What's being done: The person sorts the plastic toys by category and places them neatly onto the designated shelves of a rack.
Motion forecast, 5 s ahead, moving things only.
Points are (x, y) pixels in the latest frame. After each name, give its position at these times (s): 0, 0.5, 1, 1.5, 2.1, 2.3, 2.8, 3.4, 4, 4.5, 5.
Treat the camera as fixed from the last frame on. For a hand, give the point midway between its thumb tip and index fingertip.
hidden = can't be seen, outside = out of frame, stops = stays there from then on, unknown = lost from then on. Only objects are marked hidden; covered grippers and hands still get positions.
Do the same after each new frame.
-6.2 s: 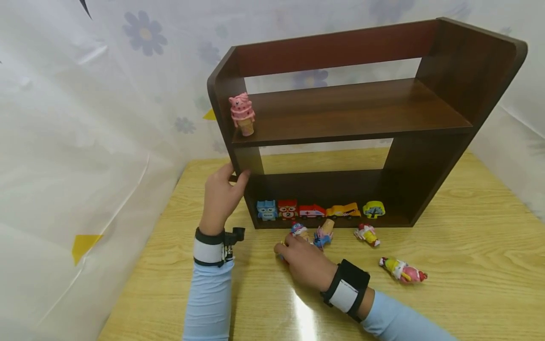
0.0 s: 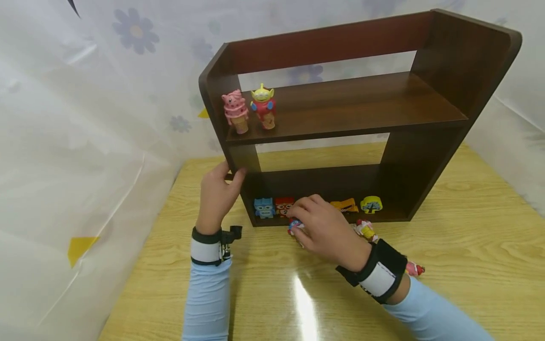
blue monster ice cream cone toy with red cherry and white cream: (295, 228) (292, 231) (291, 230) (293, 238) (292, 240) (292, 239) (291, 237) (291, 237) (294, 229) (304, 201) (308, 159)
right hand: (293, 221) (293, 232) (295, 231) (296, 234) (292, 238) (291, 237) (290, 233) (289, 234) (290, 226) (302, 196) (310, 156)

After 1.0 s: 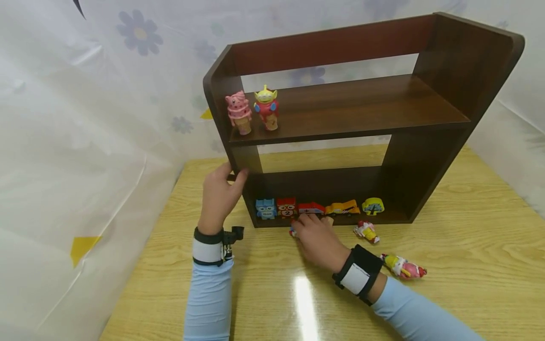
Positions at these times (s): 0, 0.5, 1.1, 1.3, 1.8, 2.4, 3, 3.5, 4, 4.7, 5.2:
blue monster ice cream cone toy with red cherry and white cream: (293, 231) (295, 239) (294, 241) (294, 240) (293, 238) (292, 238) (296, 230) (307, 202) (311, 160) (310, 118) (303, 102)
right hand: (297, 232) (298, 235) (293, 239) (293, 238) (291, 234) (291, 235) (292, 226) (305, 197) (313, 157) (312, 116) (305, 98)

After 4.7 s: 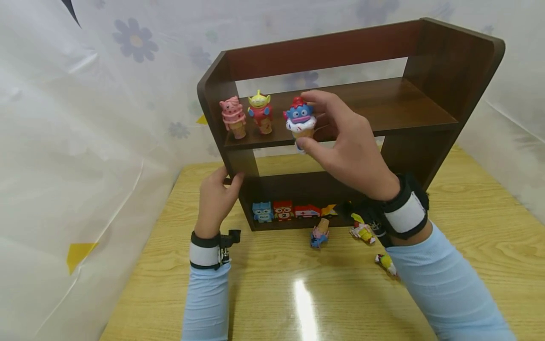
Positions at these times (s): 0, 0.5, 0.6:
blue monster ice cream cone toy with red cherry and white cream: (301, 121) (294, 106) hidden
right hand: (303, 119) (297, 102) unknown

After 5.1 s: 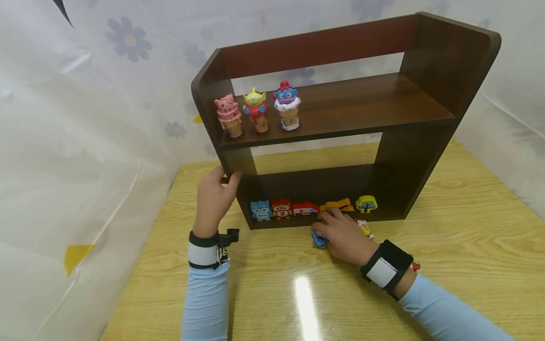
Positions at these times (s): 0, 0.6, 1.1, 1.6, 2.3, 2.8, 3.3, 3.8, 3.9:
blue and pink Stitch ice cream cone toy: (319, 239) (318, 236) (319, 220) (324, 207) (330, 189) (336, 154) (331, 111) (322, 99) (322, 100)
right hand: (321, 232) (319, 232) (317, 217) (319, 209) (326, 189) (336, 153) (332, 106) (325, 91) (324, 92)

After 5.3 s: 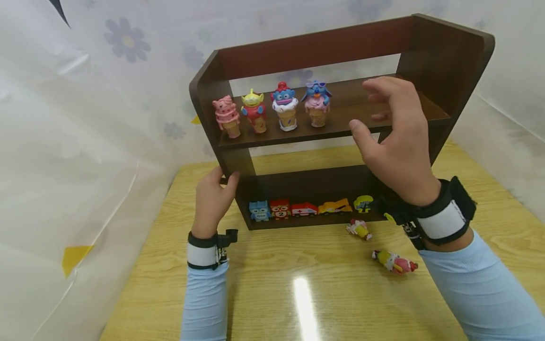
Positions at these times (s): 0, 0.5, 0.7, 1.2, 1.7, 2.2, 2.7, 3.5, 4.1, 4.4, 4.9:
yellow ice cream toy with white cream and strawberry: (359, 229) (359, 229) (359, 229) (359, 229) (359, 229) (359, 229) (357, 228) (356, 232) (361, 231) (365, 219) (379, 187)
right hand: (360, 102) (365, 138) (365, 152) (361, 191) (358, 217) (364, 225) (363, 227) (359, 232) (359, 231) (362, 217) (373, 193)

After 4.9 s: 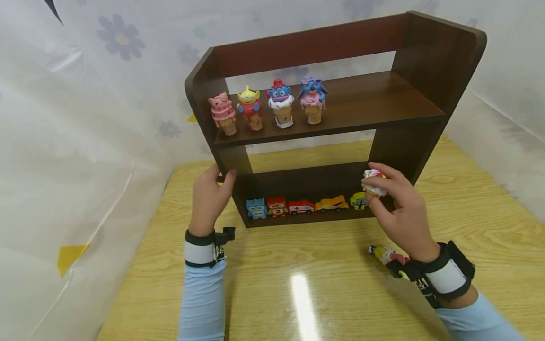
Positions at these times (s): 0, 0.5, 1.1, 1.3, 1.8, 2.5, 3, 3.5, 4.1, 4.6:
yellow ice cream toy with white cream and strawberry: (374, 183) (375, 134) (361, 101) (357, 93) (347, 95) (347, 96) stops
right hand: (368, 189) (374, 134) (360, 101) (357, 93) (347, 93) (351, 95) (385, 109) (396, 138) (393, 201) (383, 238)

